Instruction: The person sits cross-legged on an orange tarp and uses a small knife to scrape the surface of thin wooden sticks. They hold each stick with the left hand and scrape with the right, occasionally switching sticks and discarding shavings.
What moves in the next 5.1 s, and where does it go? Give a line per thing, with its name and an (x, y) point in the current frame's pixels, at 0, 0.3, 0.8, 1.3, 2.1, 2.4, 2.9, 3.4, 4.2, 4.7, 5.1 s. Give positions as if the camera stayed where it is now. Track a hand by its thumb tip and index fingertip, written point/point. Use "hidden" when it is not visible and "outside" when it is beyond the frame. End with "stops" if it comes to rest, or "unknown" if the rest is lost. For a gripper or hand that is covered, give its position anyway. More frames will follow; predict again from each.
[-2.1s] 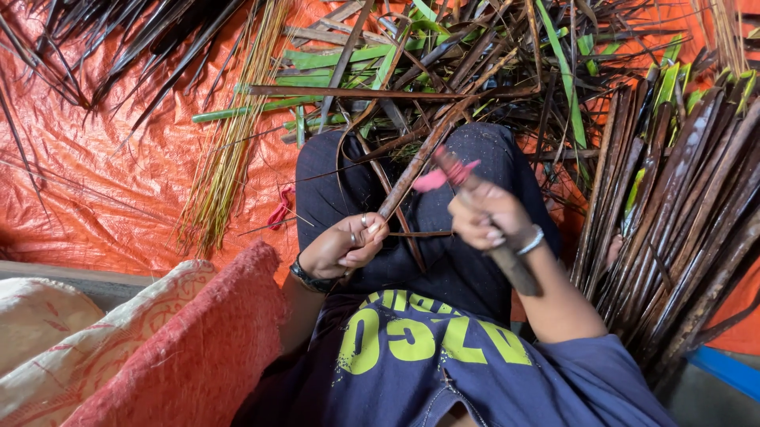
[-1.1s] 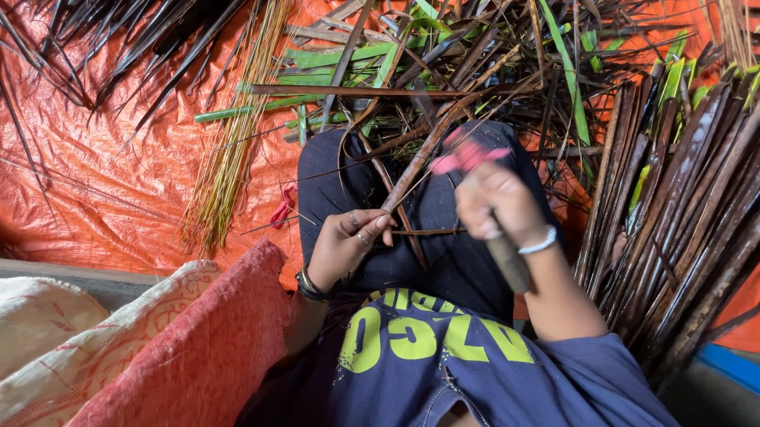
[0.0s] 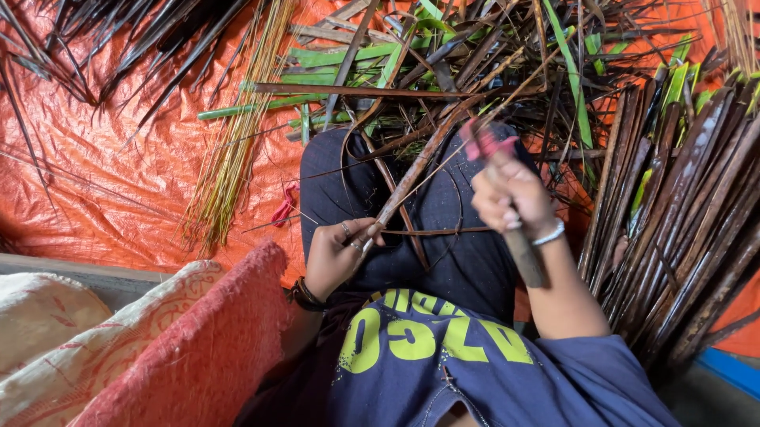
curved knife with wooden handle: (489, 172) (485, 163) (429, 223) (436, 216) (440, 208) (503, 168) (511, 152) (512, 164) (434, 216) (424, 219) (482, 184)
thin palm midrib stick: (457, 152) (458, 147) (500, 123) (474, 145) (497, 121) (467, 153) (462, 150) (462, 152) (460, 126) (482, 116) (464, 160)
left hand: (376, 230)/(379, 221) (376, 229)/(376, 218) (395, 219)/(403, 217) (384, 221)/(393, 222) (406, 202)/(417, 213) (394, 211)/(402, 226) (379, 214)/(387, 230) (375, 220)/(380, 235) (368, 220)/(377, 231) (377, 216)/(384, 229) (364, 222)/(372, 233)
right hand: (488, 167)/(474, 163) (485, 169)/(474, 162) (438, 220)/(407, 205) (449, 207)/(435, 207) (451, 210)/(420, 192) (501, 169)/(481, 145) (513, 158)/(491, 122) (505, 161)/(503, 171) (457, 218)/(428, 179) (437, 224)/(415, 192) (482, 191)/(468, 179)

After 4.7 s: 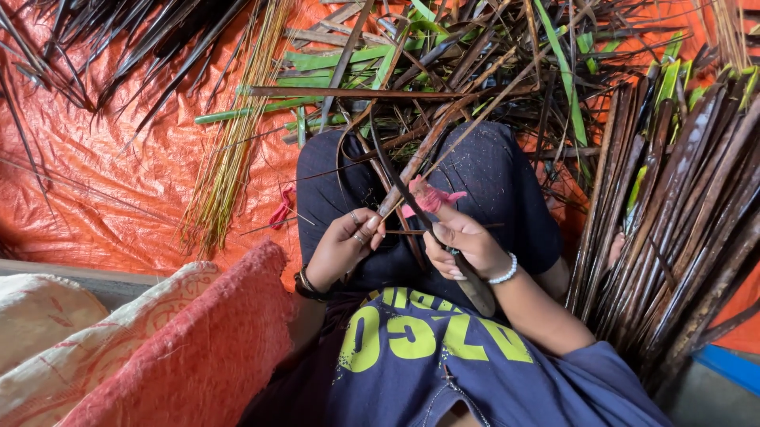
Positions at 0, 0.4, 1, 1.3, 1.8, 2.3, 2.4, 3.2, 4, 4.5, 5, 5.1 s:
curved knife with wooden handle: (424, 221) (482, 186) (504, 186) (620, 184) (531, 186) (426, 202) (424, 203) (426, 209) (422, 217) (421, 215) (465, 165) (462, 154)
thin palm midrib stick: (481, 119) (464, 162) (450, 174) (396, 178) (406, 237) (419, 164) (419, 166) (432, 178) (421, 201) (409, 194) (423, 184) (423, 180)
left hand: (378, 218)/(385, 231) (365, 225)/(373, 236) (367, 237)/(383, 200) (266, 199)/(267, 192) (280, 144)/(298, 139) (374, 204)/(381, 195) (377, 201)/(383, 193) (392, 211)/(400, 217) (395, 225)/(395, 237) (394, 216)/(403, 226) (389, 222)/(399, 223) (388, 222)/(398, 223)
right hand: (438, 226)/(415, 194) (482, 193)/(468, 181) (516, 187)/(500, 164) (622, 192)/(631, 124) (528, 211)/(524, 199) (430, 200)/(411, 173) (429, 201)/(409, 176) (436, 211)/(418, 179) (434, 225)/(418, 206) (425, 214)/(409, 204) (467, 162)/(459, 140) (463, 158)/(457, 129)

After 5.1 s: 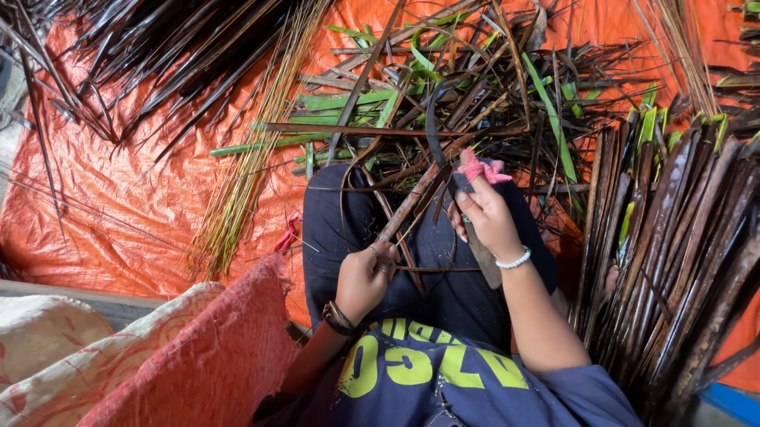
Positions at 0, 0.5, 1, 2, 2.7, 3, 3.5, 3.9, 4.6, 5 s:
curved knife with wooden handle: (457, 190) (453, 194) (459, 221) (499, 209) (422, 239) (443, 219) (481, 183) (467, 180) (418, 247) (558, 179)
thin palm midrib stick: (422, 213) (417, 218) (408, 219) (402, 169) (440, 187) (439, 185) (434, 200) (431, 201) (433, 195) (412, 212)
left hand: (388, 253)/(398, 254) (377, 260)/(386, 248) (361, 257)/(374, 247) (375, 219)/(390, 221) (402, 223)/(406, 219) (402, 224)/(410, 228) (405, 234)/(415, 245) (403, 238)/(411, 251) (399, 234)/(409, 246) (380, 252)/(390, 265)
right hand: (458, 193)/(453, 167) (452, 201)/(447, 210) (463, 209)/(452, 213) (506, 207)/(494, 215) (427, 236)/(407, 208) (447, 218)/(427, 198) (485, 182)/(468, 159) (471, 187)/(461, 188) (429, 241)/(414, 226) (549, 228)/(549, 181)

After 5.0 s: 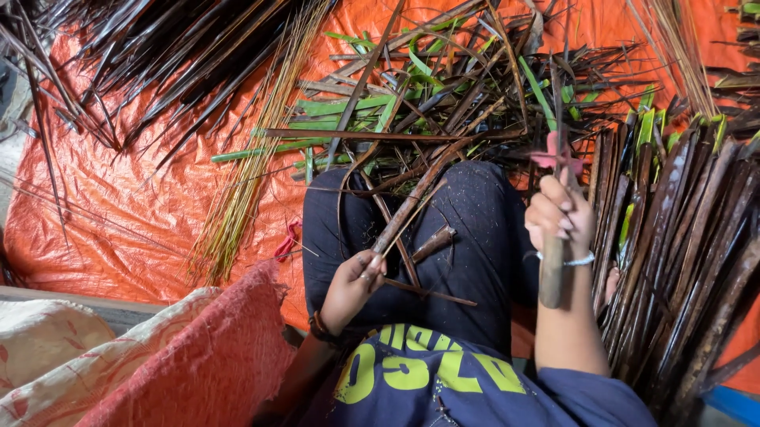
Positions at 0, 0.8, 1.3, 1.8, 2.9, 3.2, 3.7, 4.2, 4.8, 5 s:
curved knife with wooden handle: (558, 184) (454, 265) (464, 251) (484, 234) (549, 200) (417, 264) (476, 251) (476, 246) (447, 260) (520, 180)
thin palm midrib stick: (412, 217) (425, 206) (424, 210) (412, 207) (404, 222) (433, 221) (413, 216) (419, 210) (423, 214) (389, 213)
left hand: (381, 258)/(390, 270) (398, 248)/(403, 251) (390, 250)/(395, 250) (383, 244)/(394, 252) (377, 260)/(379, 259) (402, 261)/(402, 258) (381, 245)/(383, 242) (384, 249)/(391, 251) (389, 253)/(398, 261) (360, 254)/(369, 252)
right hand: (550, 233)/(549, 186) (453, 258)/(443, 245) (475, 266)/(460, 236) (491, 240)/(482, 221) (541, 208)/(550, 210) (424, 259)/(414, 247) (474, 238)/(478, 247) (465, 225)/(461, 229) (441, 244)/(416, 232) (523, 200)/(521, 173)

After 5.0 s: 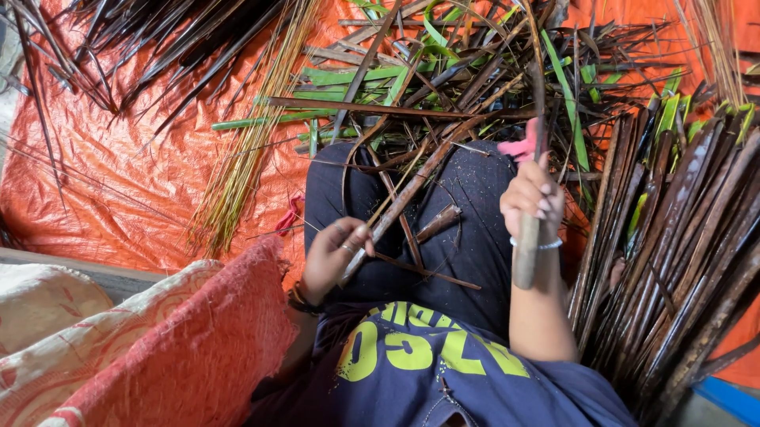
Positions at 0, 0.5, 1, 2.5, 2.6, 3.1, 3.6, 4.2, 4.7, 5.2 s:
curved knife with wooden handle: (537, 160) (440, 195) (434, 187) (372, 172) (375, 164) (394, 204) (473, 189) (478, 196) (482, 206) (532, 182)
thin palm midrib stick: (395, 190) (186, 57) hidden hidden hidden hidden hidden hidden hidden hidden
long brown palm leaflet: hidden hidden hidden (565, 191) (559, 183) (598, 191) (551, 53) (587, 96) (553, 104) (588, 124)
left hand: (363, 230)/(373, 229) (174, 61)/(246, 34) (217, 98)/(206, 50) (550, 168)/(555, 170) (548, 185)/(553, 185) (564, 138)/(586, 140) (444, 128)/(501, 79) (457, 188)/(462, 157) (449, 189)/(457, 162) (434, 216)/(435, 207)
right hand: (538, 181)/(538, 152) (432, 173)/(427, 142) (428, 175)/(423, 144) (371, 164)/(364, 143) (372, 158)/(364, 137) (378, 170)/(371, 156) (487, 165)/(481, 184) (485, 182)/(481, 197) (485, 188)/(479, 198) (536, 172)/(532, 149)

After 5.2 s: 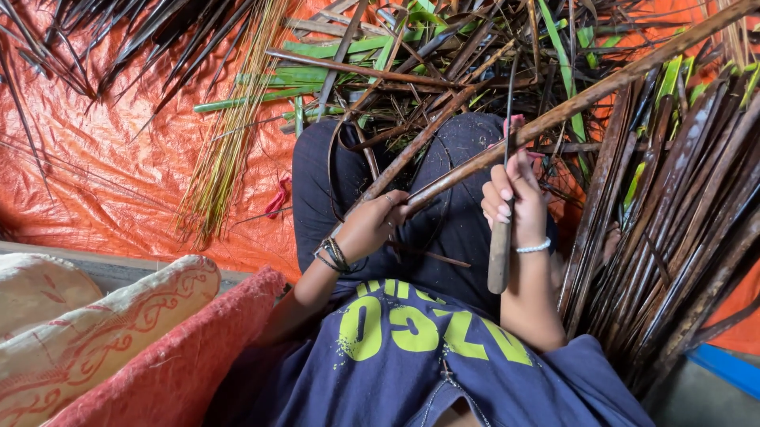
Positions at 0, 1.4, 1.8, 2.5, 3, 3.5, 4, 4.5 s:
curved knife with wooden handle: (506, 172) (423, 215) (427, 212) (430, 205) (421, 198) (461, 159) (539, 116) (572, 85)
long brown palm leaflet: (564, 109) (518, 103) (568, 137) (481, 90) (561, 97) (500, 91) (477, 99) (461, 81)
left hand: (408, 209)/(410, 199) (410, 214)/(413, 192) (394, 185)/(403, 167) (406, 185)/(410, 195) (389, 177)/(403, 160) (373, 186)/(376, 174) (288, 174)/(299, 173) (242, 173)/(257, 172)
right hand: (510, 161)/(505, 138) (436, 222)/(413, 198) (432, 215)/(412, 182) (439, 206)/(417, 180) (424, 193)/(409, 167) (458, 163)/(445, 147) (544, 99)/(546, 76) (578, 51)/(569, 37)

